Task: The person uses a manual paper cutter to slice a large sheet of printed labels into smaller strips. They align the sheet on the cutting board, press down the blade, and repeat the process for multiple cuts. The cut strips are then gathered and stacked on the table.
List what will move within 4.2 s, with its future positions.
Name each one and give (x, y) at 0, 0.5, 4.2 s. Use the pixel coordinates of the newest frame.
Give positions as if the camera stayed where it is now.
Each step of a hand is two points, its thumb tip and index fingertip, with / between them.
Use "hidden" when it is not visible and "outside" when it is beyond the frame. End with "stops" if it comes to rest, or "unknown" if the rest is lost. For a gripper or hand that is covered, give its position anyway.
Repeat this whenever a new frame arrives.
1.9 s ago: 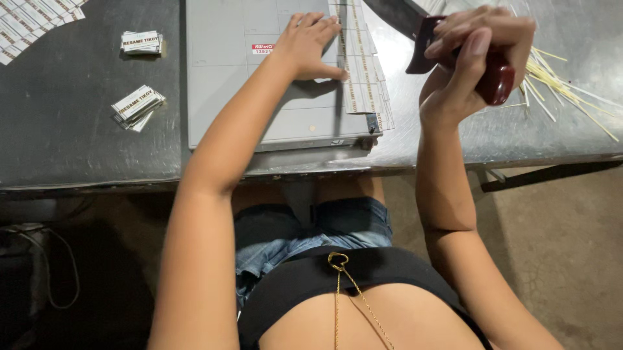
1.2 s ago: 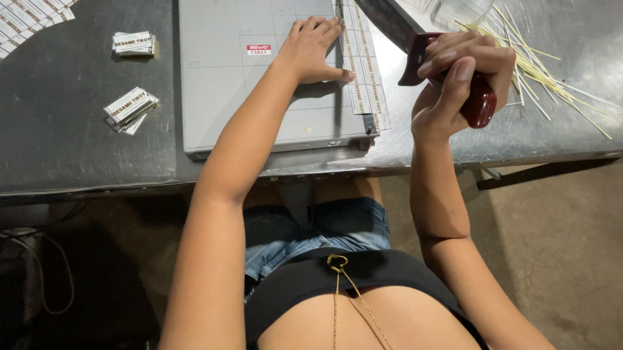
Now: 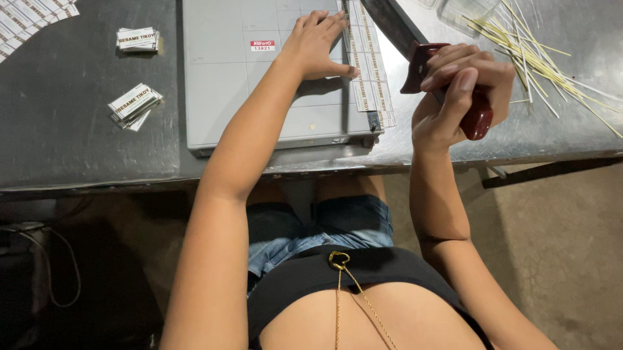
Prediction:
paper cutter blade arm with red handle: (423, 60) (422, 63) (385, 121)
printed label strip: (360, 56) (361, 57) (358, 69)
right hand: (468, 75)/(460, 76) (466, 77)/(457, 79) (429, 125)/(431, 106)

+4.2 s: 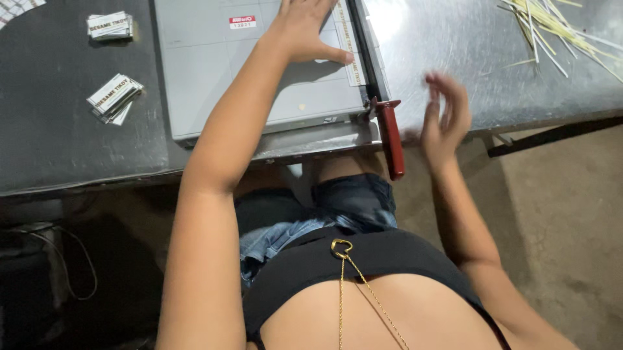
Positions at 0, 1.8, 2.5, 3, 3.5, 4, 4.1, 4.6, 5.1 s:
paper cutter blade arm with red handle: (381, 97) (381, 97) (432, 4) (414, 34) (401, 57) (391, 73) (392, 74) (390, 77) (396, 61)
printed label strip: (348, 41) (346, 36) (349, 27) outside (275, 8) stops
left hand: (346, 63)/outside (348, 65)/outside (352, 45)/outside (357, 38)/(341, 4) (347, 27)/outside (345, 28)/outside (345, 30)/outside (344, 30)/outside (343, 36)/(339, 1)
right hand: (427, 99)/(428, 77) outside outside (426, 43)/(428, 47) (408, 85)/(409, 86) (398, 105)/(397, 105) (397, 105)/(396, 105) (395, 109)/(395, 109) (407, 87)/(405, 89)

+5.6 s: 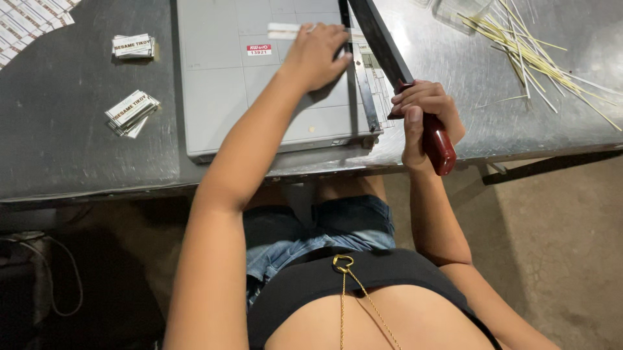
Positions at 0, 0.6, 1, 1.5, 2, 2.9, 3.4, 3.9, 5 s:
paper cutter blade arm with red handle: (406, 85) (405, 88) (401, 95) (401, 97) (400, 99) (399, 100) (396, 104) (412, 75) (402, 95)
printed label strip: (311, 33) (310, 34) (309, 31) (309, 31) (309, 30) (309, 31) (309, 29) (317, 26) (345, 25)
left hand: (351, 57)/(347, 33) (350, 53)/(345, 34) (349, 54)/(347, 33) (348, 53)/(346, 32) (348, 54)/(346, 33) (350, 54)/(349, 32) (348, 53)/(348, 31) (326, 27)/(319, 8) (345, 50)/(341, 29)
right hand: (412, 106)/(413, 107) (411, 113)/(410, 115) (405, 122)/(404, 124) (404, 123)/(404, 125) (403, 126)/(403, 127) (404, 128)/(403, 129) (401, 134)/(400, 134) (420, 97)/(419, 99) (407, 120)/(405, 122)

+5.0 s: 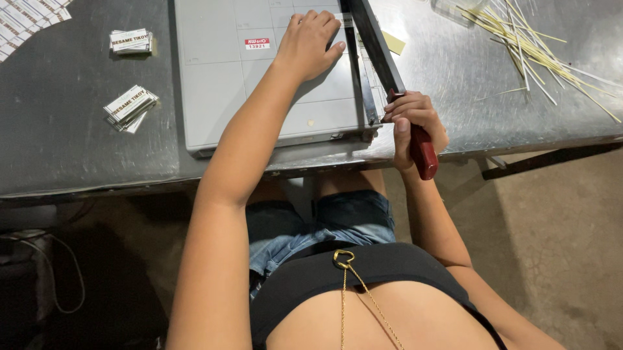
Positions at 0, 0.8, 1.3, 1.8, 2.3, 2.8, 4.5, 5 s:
paper cutter blade arm with red handle: (397, 90) (395, 92) (403, 73) (397, 85) (395, 90) (395, 94) (383, 111) (383, 111)
printed label strip: (339, 20) (338, 19) (335, 21) (339, 19) (340, 18) (343, 18) (326, 32) (320, 39)
small bunch of cut labels: hidden hidden hidden hidden hidden hidden (363, 2) (357, 22)
left hand: (340, 46)/(335, 25) (340, 46)/(336, 23) (337, 47)/(326, 25) (349, 48)/(341, 17) (348, 46)/(341, 18) (349, 46)/(342, 17) (321, 41)/(308, 24) (316, 46)/(308, 28)
right hand: (401, 115)/(400, 118) (401, 116)/(401, 117) (411, 94)/(410, 96) (404, 109)/(405, 113) (401, 115)/(400, 118) (401, 121)/(400, 123) (378, 4)/(381, 3) (372, 21)/(375, 18)

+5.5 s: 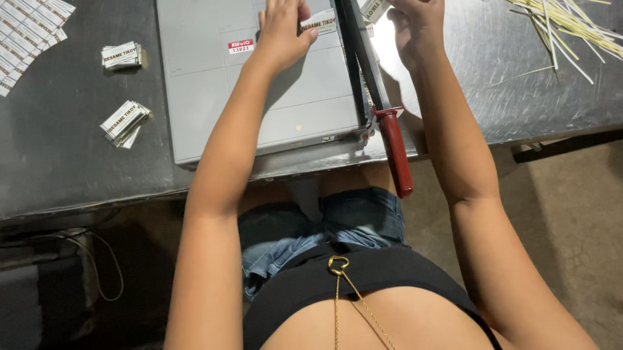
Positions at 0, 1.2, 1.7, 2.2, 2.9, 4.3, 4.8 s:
printed label strip: (318, 23) (316, 14) (314, 18) (316, 20) (319, 23) (289, 13) (278, 12)
small bunch of cut labels: hidden hidden (370, 26) (381, 24) (393, 18) hidden hidden
left hand: (314, 35)/(301, 21) (304, 0)/(301, 3) (303, 7)/(299, 5) (306, 11)/outside (309, 14)/(308, 1) outside/(305, 12) outside/(290, 13)
right hand: outside (380, 37)/(360, 17) (395, 27)/(383, 20) (386, 40)/(396, 23) (388, 27)/(391, 24) (381, 140)/(380, 116) (421, 101)/(409, 86)

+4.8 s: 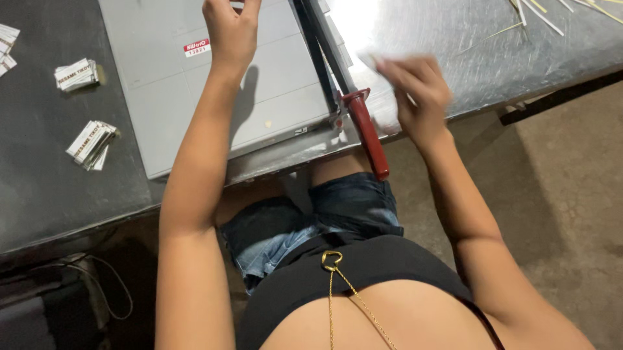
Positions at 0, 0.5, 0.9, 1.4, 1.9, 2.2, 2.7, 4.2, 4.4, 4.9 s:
loose pile of cut labels: (375, 66) (378, 87) (389, 91) (398, 120) (381, 89) (371, 70) (371, 84) hidden hidden (366, 59)
left hand: outside/(250, 4) outside/(242, 7) outside/(250, 6) outside outside outside outside (249, 23)/(242, 10) (235, 18)/(228, 7) (235, 15)/(226, 8)
right hand: (396, 77)/(381, 64) (398, 128)/(381, 117) (417, 92)/(403, 77) (412, 126)/(403, 114) (331, 53)/(319, 27) (392, 113)/(368, 92) (360, 111)/(352, 68) (313, 2)/outside (313, 40)/(312, 10) (362, 82)/(391, 36)

